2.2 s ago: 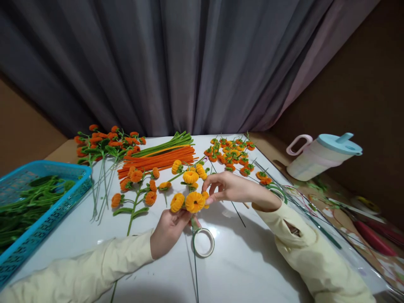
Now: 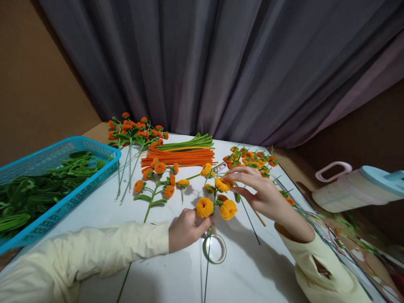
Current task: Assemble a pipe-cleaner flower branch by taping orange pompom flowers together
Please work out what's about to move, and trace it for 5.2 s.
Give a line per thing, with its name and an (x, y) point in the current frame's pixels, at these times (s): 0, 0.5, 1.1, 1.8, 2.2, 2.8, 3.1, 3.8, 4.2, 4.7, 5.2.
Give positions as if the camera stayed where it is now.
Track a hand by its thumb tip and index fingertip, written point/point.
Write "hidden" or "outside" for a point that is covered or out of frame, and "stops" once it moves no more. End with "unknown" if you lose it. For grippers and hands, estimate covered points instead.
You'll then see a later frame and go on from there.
right hand: (232, 186)/(223, 179) (221, 190)/(213, 187) (223, 192)/(212, 189) (239, 211)/(218, 200) (234, 212)/(212, 205) (215, 194)/(210, 193) (209, 190)/(205, 188) (230, 203)/(225, 191) (233, 205)/(228, 196) (253, 193)/(253, 198) (237, 212)/(231, 201)

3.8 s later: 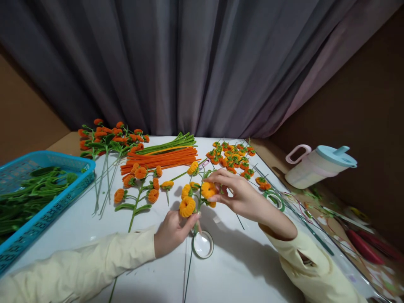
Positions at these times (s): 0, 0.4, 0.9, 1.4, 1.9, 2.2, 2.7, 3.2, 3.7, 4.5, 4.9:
yellow pompom flower head: hidden hidden hidden hidden hidden (254, 151) (252, 152) (286, 129) (259, 181) (233, 222) (250, 189)
right hand: (209, 197)/(203, 186) (212, 198)/(205, 190) (227, 184)/(229, 188) (217, 204)/(212, 195) (259, 161)/(254, 156) (252, 144)/(251, 142) (248, 150)/(247, 148) (292, 115)/(283, 114) (254, 165)/(242, 160) (224, 216)/(216, 215) (245, 177)/(241, 175)

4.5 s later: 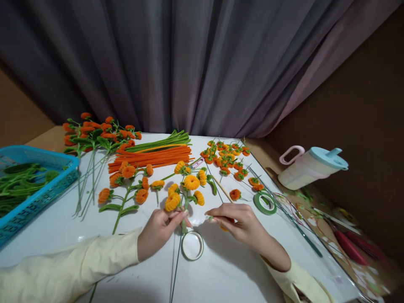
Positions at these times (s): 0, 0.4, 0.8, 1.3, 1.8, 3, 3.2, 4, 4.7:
yellow pompom flower branch: (186, 196) (186, 196) (186, 195) (186, 196) (184, 197) (180, 192) (178, 191) (182, 191) (183, 195)
yellow pompom flower head: (223, 225) (241, 190) (254, 148) (247, 157) stops
yellow pompom flower head: hidden hidden hidden hidden hidden (211, 190) (202, 197) (207, 201) (192, 204)
right hand: (213, 218)/(205, 217) (237, 178)/(234, 176) (254, 139)/(257, 142) (241, 144)/(242, 142) unknown

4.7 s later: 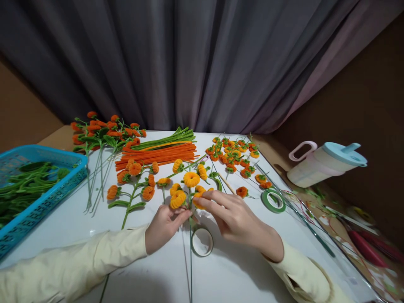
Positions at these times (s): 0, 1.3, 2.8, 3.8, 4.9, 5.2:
yellow pompom flower branch: (189, 193) (191, 200) (190, 202) (188, 201) (192, 203) (193, 203)
light green tape roll: (201, 241) (201, 241) (201, 241) (225, 259) (225, 256) (225, 256)
yellow pompom flower head: (199, 202) (203, 207) (199, 211) (198, 207) (203, 212) (202, 213)
left hand: (191, 211)/(192, 222) (193, 218)/(186, 229) (199, 222)/(195, 226) (196, 219)/(193, 224) (201, 225)/(192, 232) (201, 226)/(191, 234)
right hand: (207, 215)/(195, 203) (197, 218)/(199, 216) (198, 225)/(197, 211) (192, 240)/(200, 256) (196, 227)/(194, 230) (199, 225)/(193, 224)

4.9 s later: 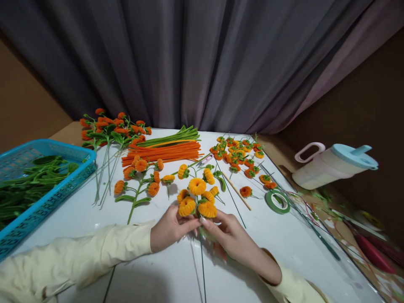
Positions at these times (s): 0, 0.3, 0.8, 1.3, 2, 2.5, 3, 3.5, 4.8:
yellow pompom flower branch: (197, 199) (198, 200) (198, 201) (199, 201) (198, 202) (198, 205) (206, 205) (203, 200) (201, 177)
light green tape roll: (229, 253) (229, 253) (231, 255) (231, 255) (232, 257) (230, 257) (227, 258) (219, 259) (217, 242)
yellow pompom flower head: (208, 210) (208, 210) (208, 211) (208, 212) (208, 213) (208, 218) (216, 223) (208, 228) (207, 181)
left hand: (206, 221)/(197, 228) (207, 223)/(195, 230) (208, 224)/(196, 232) (206, 225)/(212, 219) (204, 224)/(206, 218) (207, 231)/(213, 220) (213, 236)/(209, 235) (208, 236)/(213, 225) (208, 197)/(213, 198)
right hand: (202, 223)/(199, 226) (204, 221)/(198, 220) (199, 236)/(207, 239) (201, 232)/(209, 242) (200, 233)/(209, 247) (201, 240)/(207, 255) (205, 245)/(205, 255) (200, 248)/(202, 258) (198, 211)/(196, 219)

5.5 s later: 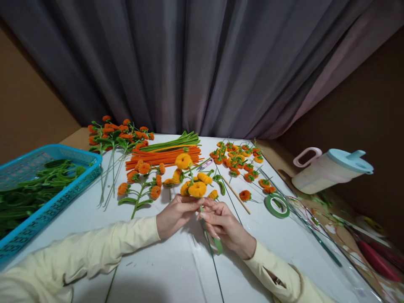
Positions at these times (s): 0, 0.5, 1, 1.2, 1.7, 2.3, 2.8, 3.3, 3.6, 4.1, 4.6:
yellow pompom flower branch: (192, 180) (192, 180) (195, 180) (196, 181) (192, 181) (192, 182) (192, 184) (192, 184) (193, 187) (219, 196) (213, 168)
light green tape roll: (215, 243) (221, 234) (217, 235) (216, 238) (223, 234) (225, 232) (226, 230) (228, 231) (230, 231) (222, 228) (214, 225)
yellow pompom flower head: (197, 189) (203, 189) (205, 189) (206, 189) (204, 189) (204, 189) (205, 191) (204, 191) (206, 197) (225, 221) (221, 174)
left hand: (204, 200)/(210, 203) (206, 200)/(206, 203) (205, 198)/(193, 209) (206, 198)/(196, 207) (205, 199)/(203, 204) (207, 199)/(209, 195) (207, 201)/(206, 197) (209, 200)/(205, 196) (212, 209)/(211, 197) (223, 232)/(223, 221) (220, 196)/(218, 202)
right hand: (200, 213)/(200, 220) (201, 209)/(196, 212) (199, 210)/(200, 212) (199, 210)/(200, 212) (201, 207)/(203, 215) (204, 205)/(201, 215) (206, 206)/(202, 212) (205, 206)/(203, 214) (207, 214)/(203, 221) (210, 252)/(213, 256) (208, 199)/(212, 211)

